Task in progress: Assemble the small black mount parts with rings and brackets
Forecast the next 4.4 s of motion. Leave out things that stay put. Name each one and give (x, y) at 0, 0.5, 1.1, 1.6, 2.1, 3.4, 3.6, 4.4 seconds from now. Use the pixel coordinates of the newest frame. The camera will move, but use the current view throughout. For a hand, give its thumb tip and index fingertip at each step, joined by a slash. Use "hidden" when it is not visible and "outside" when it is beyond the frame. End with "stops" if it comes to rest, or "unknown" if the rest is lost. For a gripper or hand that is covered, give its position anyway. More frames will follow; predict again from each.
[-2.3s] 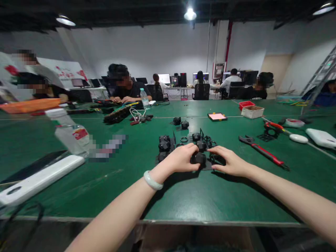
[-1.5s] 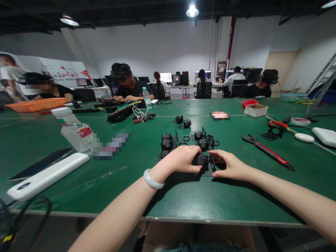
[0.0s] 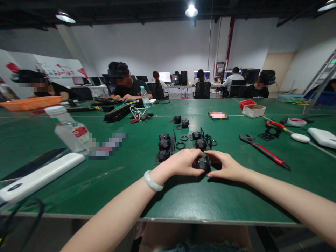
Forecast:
black locking ring: hidden hidden hidden hidden (216, 159) (214, 162) (213, 164) (211, 164)
left hand: (202, 173)/(204, 160) (205, 173)/(206, 159) (208, 176)/(208, 158) (212, 182)/(213, 153) (212, 178)/(210, 157) stops

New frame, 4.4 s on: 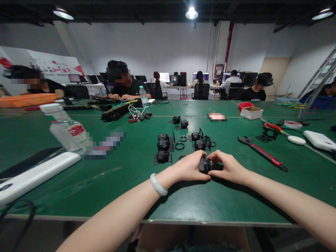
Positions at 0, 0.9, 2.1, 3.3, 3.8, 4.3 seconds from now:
right hand: (213, 174)/(209, 161) (212, 173)/(208, 160) (211, 162)/(209, 161) (211, 169)/(207, 157) (211, 170)/(208, 158) (210, 158)/(208, 160)

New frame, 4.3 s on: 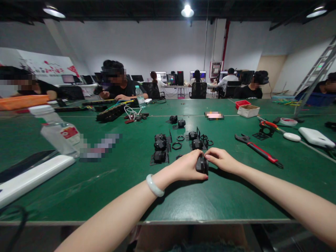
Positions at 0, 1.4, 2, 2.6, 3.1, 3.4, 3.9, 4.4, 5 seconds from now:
right hand: (207, 158)/(205, 159) (209, 170)/(202, 156) (207, 159)/(202, 157) (207, 155)/(203, 158) (210, 174)/(203, 158) (208, 167)/(202, 158) (208, 167)/(202, 158) (208, 167)/(205, 158) (207, 157)/(210, 163)

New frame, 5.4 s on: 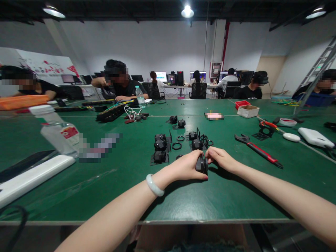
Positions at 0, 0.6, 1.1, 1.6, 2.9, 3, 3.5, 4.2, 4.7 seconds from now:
right hand: (209, 153)/(207, 159) (208, 171)/(205, 158) (207, 158)/(208, 162) (209, 173)/(204, 159) (209, 173)/(204, 160) (208, 173)/(204, 161) (207, 160)/(206, 161) (208, 173)/(204, 160) (207, 159)/(206, 161)

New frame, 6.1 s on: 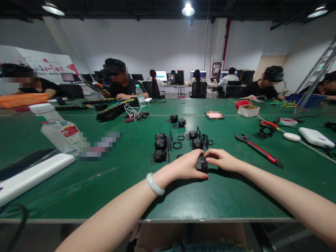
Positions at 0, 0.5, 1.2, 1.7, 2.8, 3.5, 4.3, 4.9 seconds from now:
right hand: (207, 161)/(204, 160) (207, 158)/(206, 161) (209, 173)/(205, 160) (207, 164)/(204, 160) (209, 171)/(205, 160) (207, 163)/(205, 161) (207, 158)/(205, 160) (208, 168)/(204, 161)

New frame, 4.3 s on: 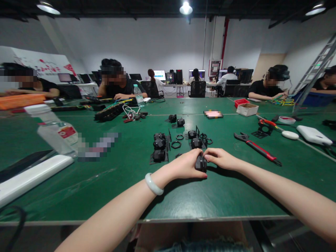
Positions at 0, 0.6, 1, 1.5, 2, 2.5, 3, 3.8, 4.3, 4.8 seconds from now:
right hand: (206, 158)/(204, 160) (207, 168)/(203, 160) (206, 159)/(203, 160) (205, 158)/(205, 160) (208, 173)/(204, 160) (205, 161)/(203, 160) (206, 158)/(204, 160) (206, 168)/(203, 161) (205, 160)/(204, 161) (206, 158)/(205, 161)

